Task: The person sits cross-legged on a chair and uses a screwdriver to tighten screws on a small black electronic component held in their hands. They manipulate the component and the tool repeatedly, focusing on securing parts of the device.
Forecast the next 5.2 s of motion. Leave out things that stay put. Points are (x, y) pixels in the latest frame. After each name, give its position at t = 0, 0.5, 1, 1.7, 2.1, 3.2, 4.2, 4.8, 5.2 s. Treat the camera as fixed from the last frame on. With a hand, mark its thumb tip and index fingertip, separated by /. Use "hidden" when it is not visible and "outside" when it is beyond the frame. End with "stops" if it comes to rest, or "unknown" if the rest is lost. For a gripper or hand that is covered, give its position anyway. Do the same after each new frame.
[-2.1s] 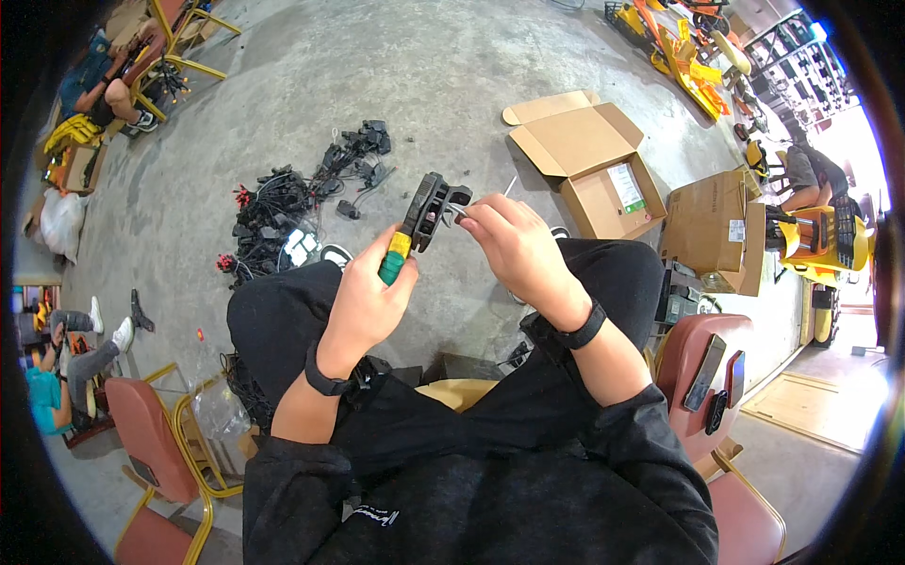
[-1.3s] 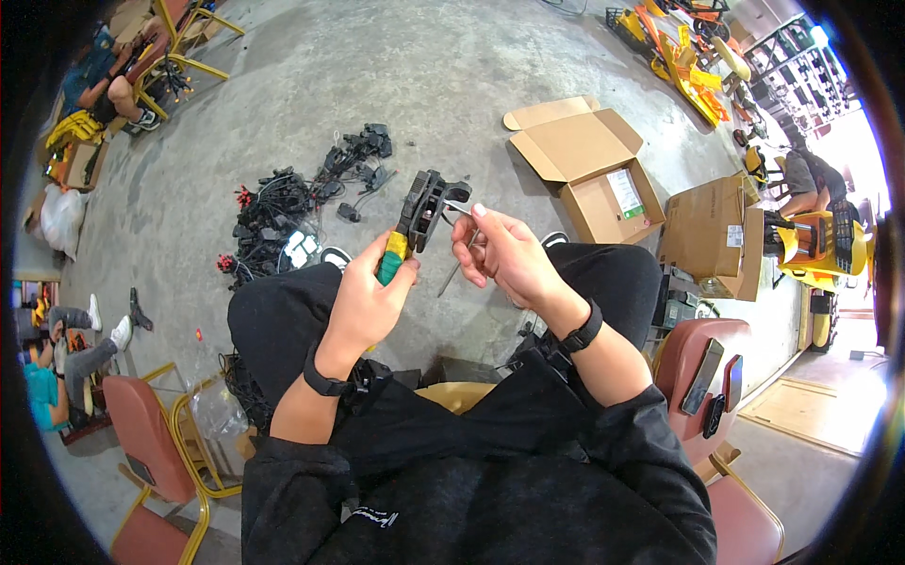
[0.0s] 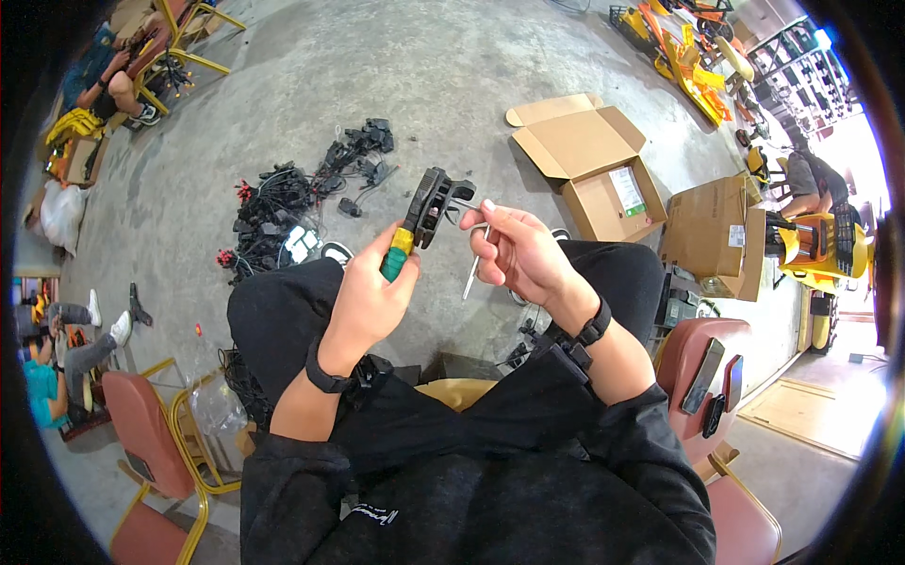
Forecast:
silver hex key: (478, 254) (465, 208) (501, 196) (496, 199) (510, 185) (501, 198) (463, 207) (510, 181) (483, 255)
left hand: (413, 257)/(414, 239) (415, 258)/(419, 251) (416, 261)/(417, 256) (417, 257)/(420, 249) (418, 258)/(420, 251) (419, 256)/(422, 256) (415, 257)/(417, 250) (417, 260)/(417, 256) (412, 262)/(408, 218)
right hand: (493, 199)/(462, 227) (466, 223)/(461, 213) (476, 222)/(473, 216) (470, 223)/(470, 215) (479, 223)/(479, 212) (470, 222)/(470, 208) (471, 218)/(465, 216) (478, 223)/(478, 209) (499, 199)/(476, 238)

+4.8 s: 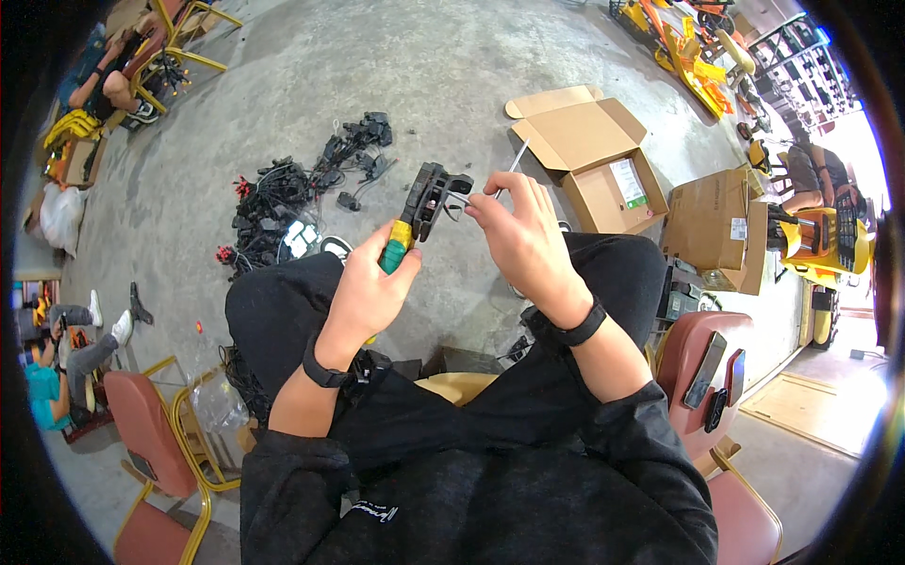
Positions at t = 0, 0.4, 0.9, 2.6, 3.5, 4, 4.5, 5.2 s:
silver hex key: (509, 172) (482, 248) (514, 179) (475, 248) (509, 173) (474, 244) (496, 193) (466, 202)
left hand: (415, 253)/(415, 249) (410, 255)/(405, 211) (409, 247)/(404, 208) (411, 250)/(404, 214) (411, 253)/(411, 243) (411, 249)/(407, 216) (411, 251)/(414, 239) (411, 248)/(409, 230)
right hand: (477, 215)/(476, 201) (497, 191)/(474, 231) (472, 222)/(476, 204) (487, 198)/(465, 232) (472, 217)/(475, 205) (478, 194)/(461, 221) (468, 217)/(471, 208) (473, 209)/(461, 225)

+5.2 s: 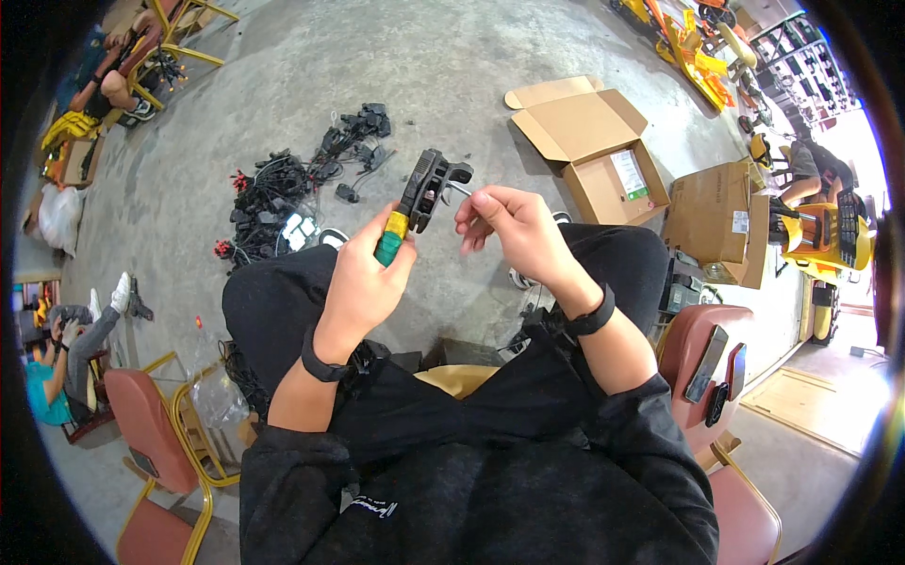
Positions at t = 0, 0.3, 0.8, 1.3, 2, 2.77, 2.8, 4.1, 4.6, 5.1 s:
green and yellow pliers: (396, 227) (397, 227) (396, 227) (397, 233) (394, 228) (386, 249) (386, 249) (370, 235) (382, 229) (375, 229)
silver hex key: (465, 192) (475, 213) (465, 191) (475, 244) (469, 242) (454, 233) (454, 233) (589, 202) (576, 176) (532, 198)
black brake lever housing with cable: (437, 188) (440, 187) (440, 186) (443, 188) (443, 186) (419, 198) (419, 198) (411, 199) (483, 175) (487, 278)
left hand: (409, 239)/(407, 221) (408, 243)/(409, 213) (409, 240)/(402, 203) (411, 241)/(401, 208) (405, 232)/(397, 192) (426, 243)/(416, 219) (424, 240)/(415, 218) (396, 247)/(382, 217) (400, 230)/(397, 206) (398, 229)/(381, 194)
right hand: (473, 199)/(460, 215) (477, 187)/(460, 210) (477, 195)/(467, 218) (486, 190)/(471, 227) (480, 193)/(459, 222) (466, 208)/(450, 233) (466, 209)/(447, 231) (563, 183)/(556, 184) (612, 153)/(592, 164) (518, 250)/(519, 247)

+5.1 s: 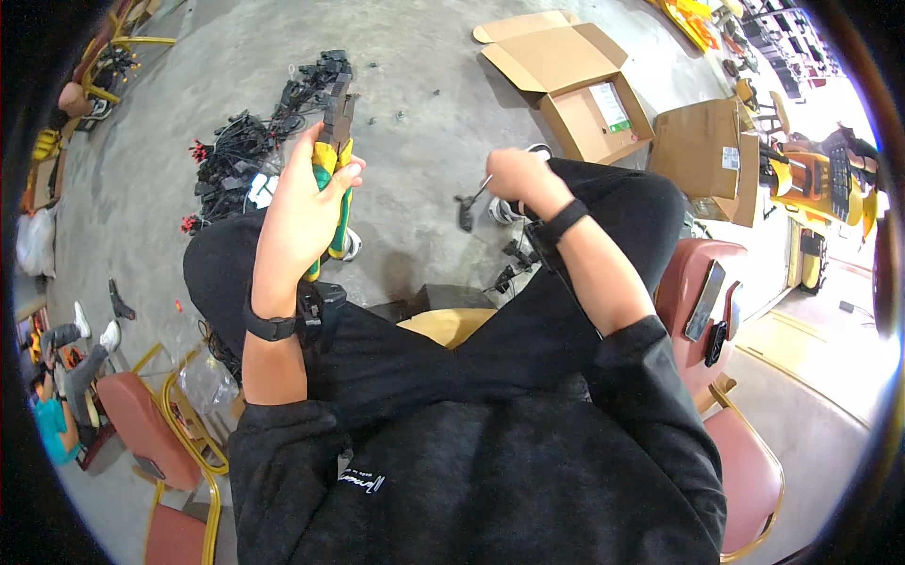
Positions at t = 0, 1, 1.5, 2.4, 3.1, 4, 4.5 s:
green and yellow pliers: (332, 167) (387, 165) (385, 140) (509, 69) (443, 122) (395, 78) (347, 115)
silver hex key: (508, 117) (432, 166) (455, 163) (472, 100) hidden hidden hidden
black brake lever housing with cable: (309, 143) (309, 143) (309, 143) (309, 143) (326, 154) (334, 119) (357, 41)
left hand: (358, 163)/(337, 129) (401, 147)/(384, 137) (388, 131)/(376, 97) (299, 175)/(298, 148) (330, 171)/(322, 154) (316, 58)/(398, 50) (344, 109)/(372, 51)
right hand: (497, 181)/(498, 178) (418, 168)/(419, 200) (413, 180)/(422, 168) (497, 116)/(502, 119) (450, 166)/(468, 150) (402, 153)/(435, 123) (378, 178)/(407, 134)

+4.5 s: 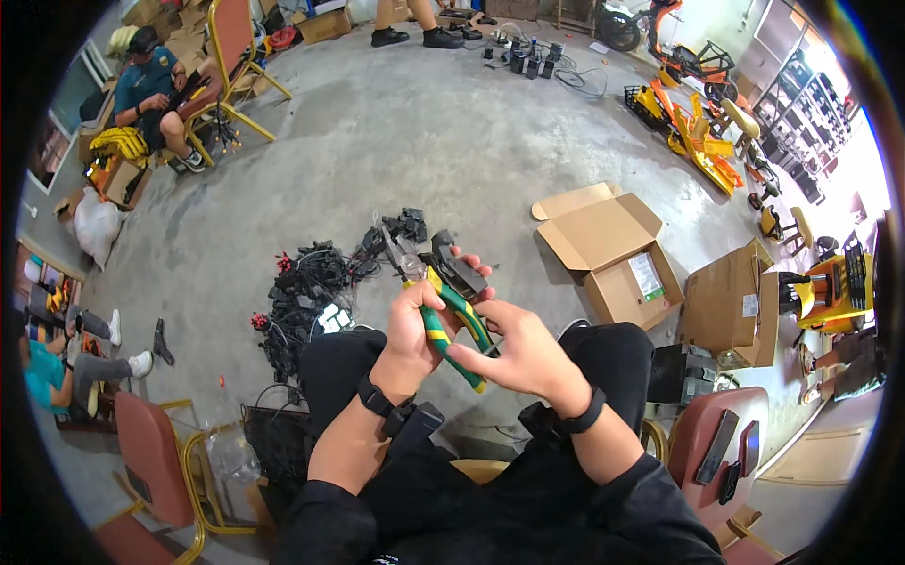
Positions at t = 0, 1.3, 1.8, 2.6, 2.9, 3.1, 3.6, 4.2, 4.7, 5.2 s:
green and yellow pliers: (436, 302) (427, 323) (459, 364) (455, 338) (461, 345) (461, 345) (461, 346) (463, 348) (474, 373) (468, 404)
silver hex key: hidden (583, 259) (602, 265) (566, 285) (555, 292) (555, 292) (551, 300) (554, 312) (506, 333) (510, 356)
black brake lever housing with cable: (457, 266) (531, 273) (553, 271) (518, 295) (500, 302) (500, 303) (499, 310) (504, 325) (525, 370) (526, 406)
left hand: (434, 298)/(457, 252) (425, 297)/(427, 302) (470, 369)/(475, 344) (459, 353)/(470, 314) (464, 358)/(465, 319) (464, 357)/(466, 315) (469, 356)/(468, 309) (468, 359)/(477, 315) (495, 387)/(500, 341) (488, 399)/(503, 370)
right hand: (453, 355)/(475, 323) (556, 249)/(544, 247) (573, 254)/(563, 251) (537, 286)/(525, 276) (520, 309)/(511, 286) (510, 316)/(511, 283) (511, 320)/(509, 292) (498, 349)/(497, 267) (511, 400)/(490, 336) (521, 446)/(493, 392)

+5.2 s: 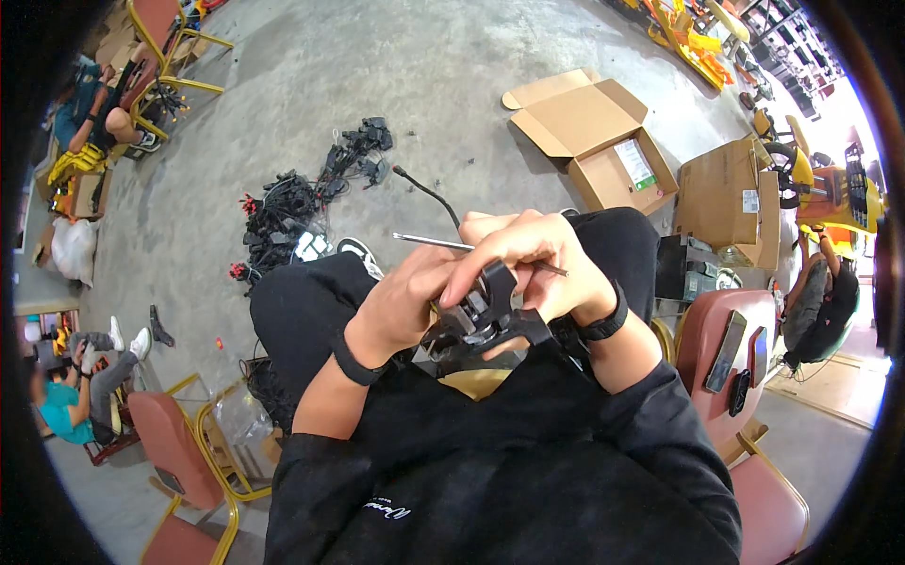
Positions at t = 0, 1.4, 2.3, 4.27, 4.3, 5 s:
green and yellow pliers: (441, 314) (367, 186) (389, 212) stops
silver hex key: (467, 249) (503, 179) (480, 193) (476, 213) stops
black brake lever housing with cable: (492, 314) (388, 138) (415, 163) (429, 170) stops
left hand: (464, 306)/(476, 268) (347, 181)/(383, 196) (373, 203)/(409, 220) (393, 211)/(401, 219) stops
right hand: (495, 366)/(453, 297) (468, 191)/(469, 176) (487, 154)/(461, 199) (475, 156)/(459, 203) (474, 158)/(458, 204) (472, 166)/(462, 206)

